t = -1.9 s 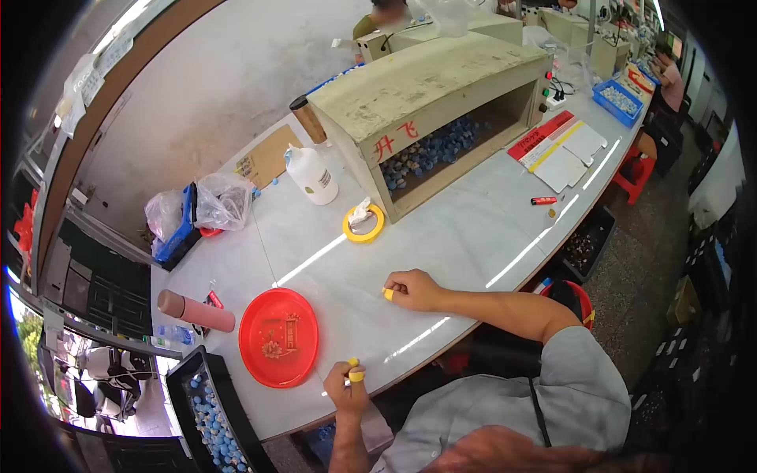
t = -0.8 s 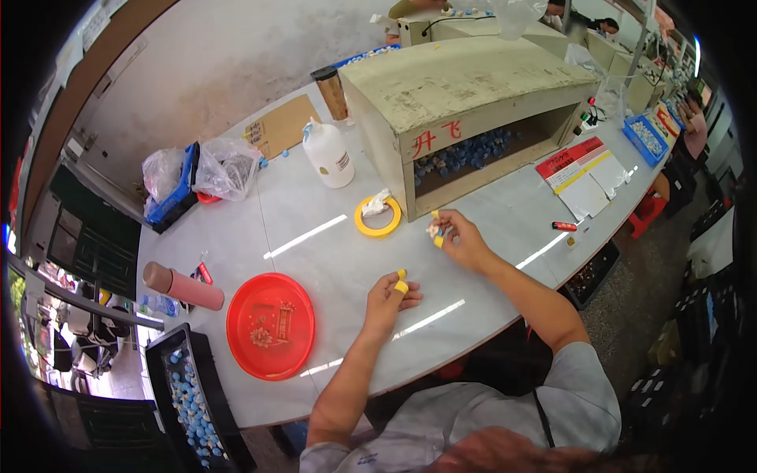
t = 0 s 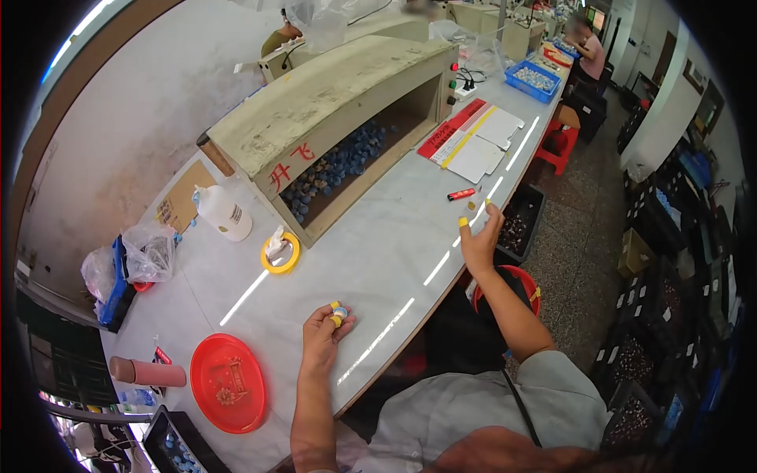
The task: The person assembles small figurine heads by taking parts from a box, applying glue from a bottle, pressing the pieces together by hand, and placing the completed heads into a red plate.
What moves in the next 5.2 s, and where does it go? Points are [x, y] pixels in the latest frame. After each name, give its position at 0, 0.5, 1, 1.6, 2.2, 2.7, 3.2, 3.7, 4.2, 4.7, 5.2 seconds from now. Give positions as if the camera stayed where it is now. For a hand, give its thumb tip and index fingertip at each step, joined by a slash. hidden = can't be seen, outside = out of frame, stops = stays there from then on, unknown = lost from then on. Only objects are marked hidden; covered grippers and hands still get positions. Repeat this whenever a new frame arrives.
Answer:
small clear glue bottle: [472, 202] [419, 240] [370, 296] [366, 305] [365, 311] [366, 315] [366, 312] [366, 312] [373, 303] [370, 305] [374, 300]
right hand: [467, 222]/[487, 205] [416, 249]/[419, 236] [365, 300]/[360, 288] [361, 308]/[356, 298] [359, 313]/[358, 306] [361, 318]/[357, 308] [361, 315]/[357, 306] [360, 316]/[356, 306] [366, 308]/[363, 296] [362, 309]/[360, 299] [366, 303]/[365, 293]

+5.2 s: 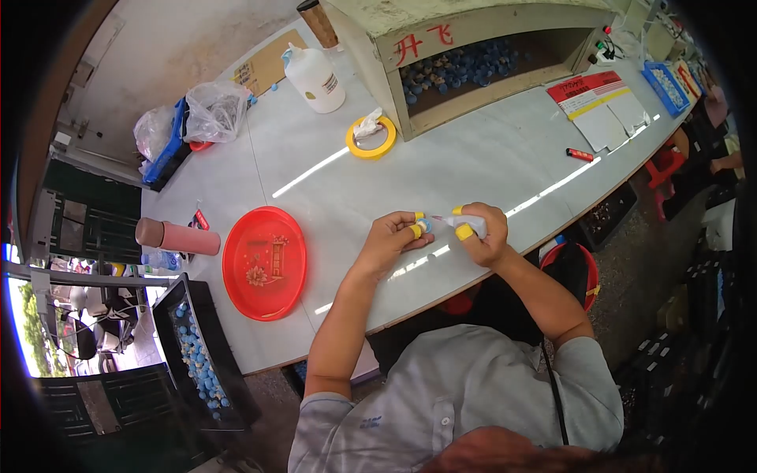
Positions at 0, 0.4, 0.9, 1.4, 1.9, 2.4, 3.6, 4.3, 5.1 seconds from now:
small clear glue bottle: [470, 225] [518, 200] [609, 159] stops
figurine head with face: [423, 225] [421, 223] [422, 223] [437, 212] stops
blue figurine hair piece: hidden hidden hidden hidden hidden hidden [484, 203] [548, 236] [595, 265]
left hand: [418, 227]/[424, 219] [415, 224]/[420, 217] [417, 227]/[422, 217] [432, 216]/[436, 208] stops
right hand: [459, 225]/[462, 213] [518, 207]/[522, 188] [605, 164]/[614, 159] [596, 190]/[616, 182] [500, 121]/[499, 111] [482, 86]/[488, 83] [489, 209]/[488, 198] [664, 242]/[669, 241] [602, 265]/[599, 257]

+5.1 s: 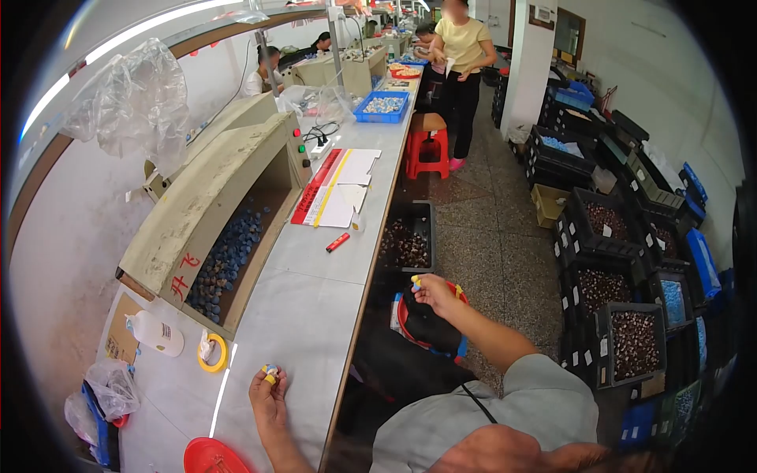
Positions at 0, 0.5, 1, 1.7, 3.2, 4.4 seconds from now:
blue figurine hair piece: [416, 287] [411, 305] [384, 299] [348, 324] [310, 315] [306, 323]
right hand: [419, 282]/[414, 280] [415, 297]/[411, 296] [383, 303]/[379, 293] [350, 326]/[345, 318] [314, 319]/[307, 309] [309, 325]/[301, 318]

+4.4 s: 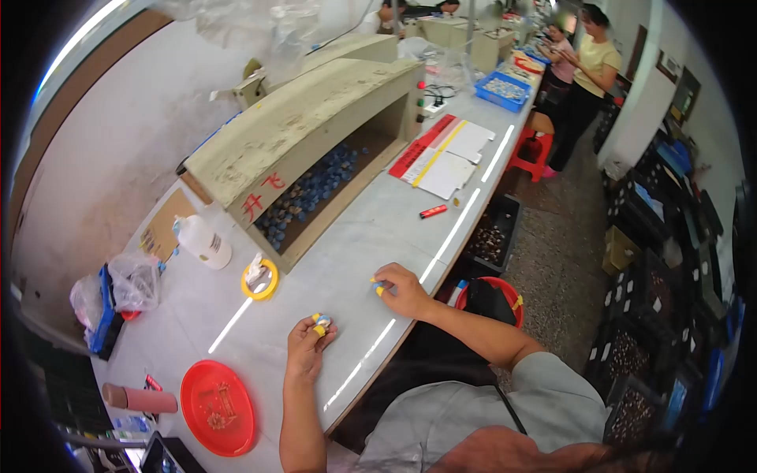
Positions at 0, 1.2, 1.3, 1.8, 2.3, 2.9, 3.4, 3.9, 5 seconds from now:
blue figurine hair piece: [380, 286] [331, 286] [331, 286] [323, 297] [330, 303] [330, 302] [324, 312] stops
right hand: [382, 288]/[377, 279] [335, 290]/[331, 278] [335, 292]/[331, 280] [331, 301]/[327, 292] [336, 307]/[333, 295] [337, 305]/[332, 293] [332, 314]/[323, 304] [332, 313]/[325, 303] [332, 312]/[313, 301]

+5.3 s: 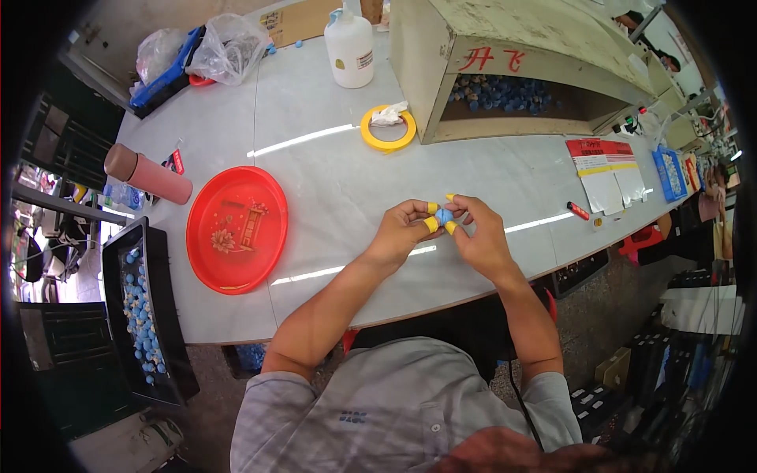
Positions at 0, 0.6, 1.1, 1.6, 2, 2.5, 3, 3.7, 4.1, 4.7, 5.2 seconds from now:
right hand: [458, 228]/[453, 200] [455, 223]/[454, 198] [457, 221]/[457, 201] [453, 222]/[457, 203] [451, 221]/[456, 202] [452, 222]/[454, 206] [444, 219]/[451, 218] [448, 220]/[452, 227] [451, 222]/[453, 226] stops

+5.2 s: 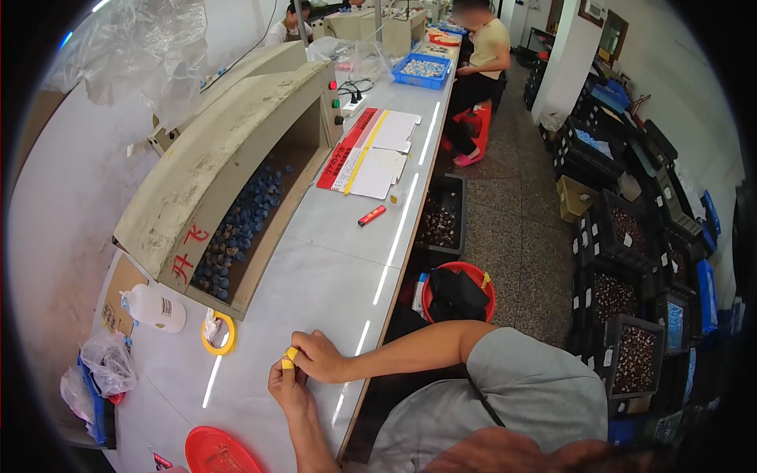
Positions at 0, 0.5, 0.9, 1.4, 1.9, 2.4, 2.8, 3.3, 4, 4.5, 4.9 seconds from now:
figurine head with face: hidden hidden hidden hidden hidden hidden [274, 356] [282, 352] [291, 360] stops
blue figurine hair piece: hidden hidden hidden hidden hidden hidden [276, 353] [283, 349] [293, 357] stops
left hand: [282, 356]/[290, 356] [283, 357]/[291, 357] [284, 357]/[290, 357] [284, 359]/[289, 358] [285, 358]/[291, 356] [285, 358]/[291, 356] [272, 360]/[267, 357] [277, 355]/[277, 349] [294, 364]/[290, 361] [293, 364]/[290, 361] [289, 363]/[286, 357]
right hand: [292, 352]/[298, 352] [292, 352]/[298, 352] [293, 352]/[298, 352] [291, 351]/[298, 352] [293, 350]/[298, 352] [292, 350]/[299, 351] [285, 345]/[282, 339] [285, 346]/[282, 344] [299, 352]/[292, 353] stops

